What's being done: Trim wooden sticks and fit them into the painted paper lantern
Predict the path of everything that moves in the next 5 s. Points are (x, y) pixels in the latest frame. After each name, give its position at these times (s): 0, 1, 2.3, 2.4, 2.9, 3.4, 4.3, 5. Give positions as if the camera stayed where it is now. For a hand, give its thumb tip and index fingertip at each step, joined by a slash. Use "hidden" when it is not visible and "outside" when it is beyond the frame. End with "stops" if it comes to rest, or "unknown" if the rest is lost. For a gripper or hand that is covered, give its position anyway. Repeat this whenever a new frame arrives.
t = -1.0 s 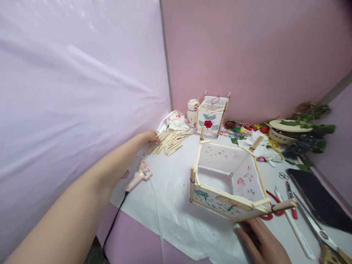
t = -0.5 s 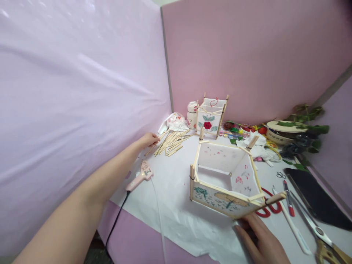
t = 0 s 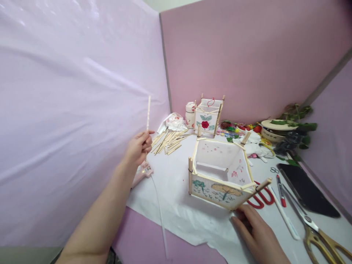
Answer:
thin wooden stick: (148, 123) (158, 228) outside outside outside outside outside outside
red-handled scissors: (257, 193) (257, 193) outside outside outside (219, 254) (229, 256) (243, 260)
left hand: (150, 132)/(153, 134) (159, 233)/(167, 219) outside/(216, 256) outside outside (190, 258)/outside outside outside
right hand: (234, 218)/(234, 210) (245, 252)/(237, 245) outside outside outside outside outside outside

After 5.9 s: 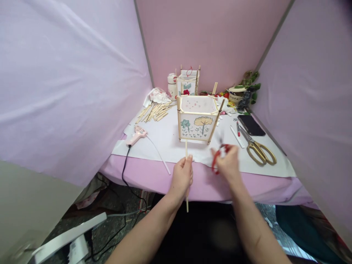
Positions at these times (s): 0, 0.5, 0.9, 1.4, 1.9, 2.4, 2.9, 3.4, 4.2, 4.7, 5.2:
thin wooden stick: (187, 175) (191, 177) (190, 175) (192, 175) (197, 168) (198, 166) (199, 167) (190, 147) (187, 138) (185, 136) (185, 134)
red-handled scissors: (220, 153) (220, 153) (233, 148) (233, 149) (233, 149) (233, 149) (233, 149) (233, 149) (233, 149) (226, 142) (205, 135)
paper lantern painted with trees: (197, 118) (197, 118) (197, 118) (197, 118) (197, 118) (197, 118) (197, 118) (193, 114) (178, 93) stops
left hand: (193, 157)/(190, 169) (192, 158)/(194, 166) (193, 158)/(195, 165) (197, 162)/(199, 169) (201, 153)/(203, 161) (201, 151)/(203, 157) (203, 153)/(204, 159) (195, 135)/(196, 143) (188, 124)/(191, 128) stops
right hand: (218, 149)/(230, 148) (213, 154)/(226, 148) (228, 151)/(232, 149) (197, 157)/(197, 160) (201, 150)/(201, 153) (231, 164)/(232, 169) (268, 203)/(270, 212) (205, 129)/(206, 128) (230, 131)/(234, 131) (222, 143)/(229, 142) (205, 135)/(205, 130)

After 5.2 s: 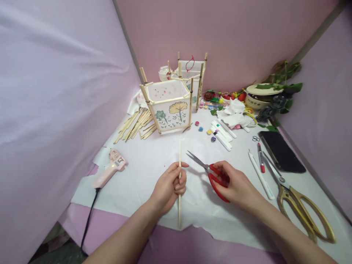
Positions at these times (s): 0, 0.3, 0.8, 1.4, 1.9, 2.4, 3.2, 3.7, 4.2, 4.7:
thin wooden stick: (180, 183) (181, 188) (176, 186) (188, 195) (188, 197) (188, 194) (189, 195) (189, 196) (188, 196) (191, 196)
red-handled scissors: (212, 172) (209, 176) (203, 176) (219, 186) (216, 188) (218, 192) (218, 192) (215, 191) (219, 194) (216, 191)
left hand: (182, 167)/(187, 167) (185, 172)/(188, 175) (180, 167)/(182, 179) (194, 181)/(195, 194) (196, 183)/(195, 194) (198, 183)/(197, 196) (200, 184)/(199, 198) (199, 183)/(196, 192) (202, 184)/(198, 200) (198, 184)/(198, 196)
right hand: (213, 182)/(212, 170) (207, 184)/(210, 172) (206, 184)/(209, 167) (204, 186)/(201, 201) (201, 184)/(199, 206) (203, 189)/(199, 207) (203, 189)/(199, 207) (200, 186)/(198, 209) (204, 189)/(200, 207) (202, 187)/(198, 207)

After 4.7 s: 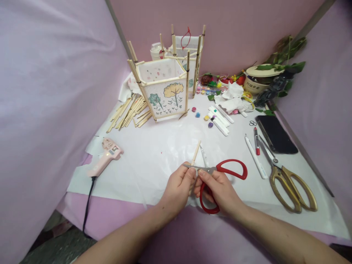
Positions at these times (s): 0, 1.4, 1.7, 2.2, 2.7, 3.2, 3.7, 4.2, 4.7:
thin wooden stick: (188, 179) (189, 180) (189, 181) (187, 187) (196, 189) (191, 187) (198, 191) stops
red-handled scissors: (212, 174) (213, 173) (216, 176) (227, 165) (223, 167) (228, 163) (223, 165) stops
left hand: (195, 168)/(195, 179) (196, 168)/(197, 180) (199, 168)/(196, 184) (192, 165)/(197, 175) (203, 172)/(204, 183) (195, 165)/(198, 174) (207, 175)/(206, 184) stops
right hand: (199, 170)/(196, 189) (200, 170)/(198, 189) (202, 173)/(198, 189) (215, 158)/(207, 168) (205, 165)/(206, 171) (210, 159)/(209, 166) (205, 169)/(205, 178) stops

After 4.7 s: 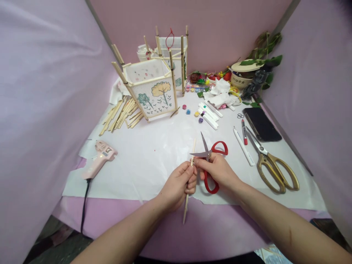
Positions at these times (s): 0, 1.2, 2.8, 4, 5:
thin wooden stick: (189, 181) (192, 182) hidden (180, 174) (181, 173)
red-handled scissors: (210, 156) (210, 157) (206, 168) stops
right hand: (195, 160)/(196, 171) (198, 164)/(200, 172) (193, 167)/(192, 185) stops

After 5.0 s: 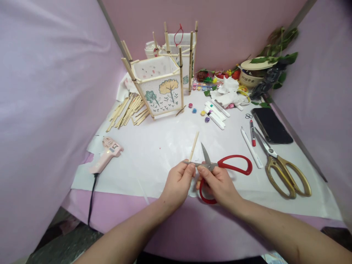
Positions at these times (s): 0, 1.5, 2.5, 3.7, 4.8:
thin wooden stick: (187, 172) (186, 172) (196, 174) (190, 167) (191, 168)
red-handled scissors: (212, 169) (214, 169) (220, 162) (214, 165) (212, 168)
left hand: (195, 163)/(192, 176) (197, 163)/(194, 178) (202, 167)/(203, 174) (195, 163)/(196, 171) (197, 165)/(196, 183)
right hand: (199, 166)/(198, 187) (199, 166)/(200, 187) (202, 162)/(203, 170) (202, 161)/(200, 175) (201, 164)/(200, 185)

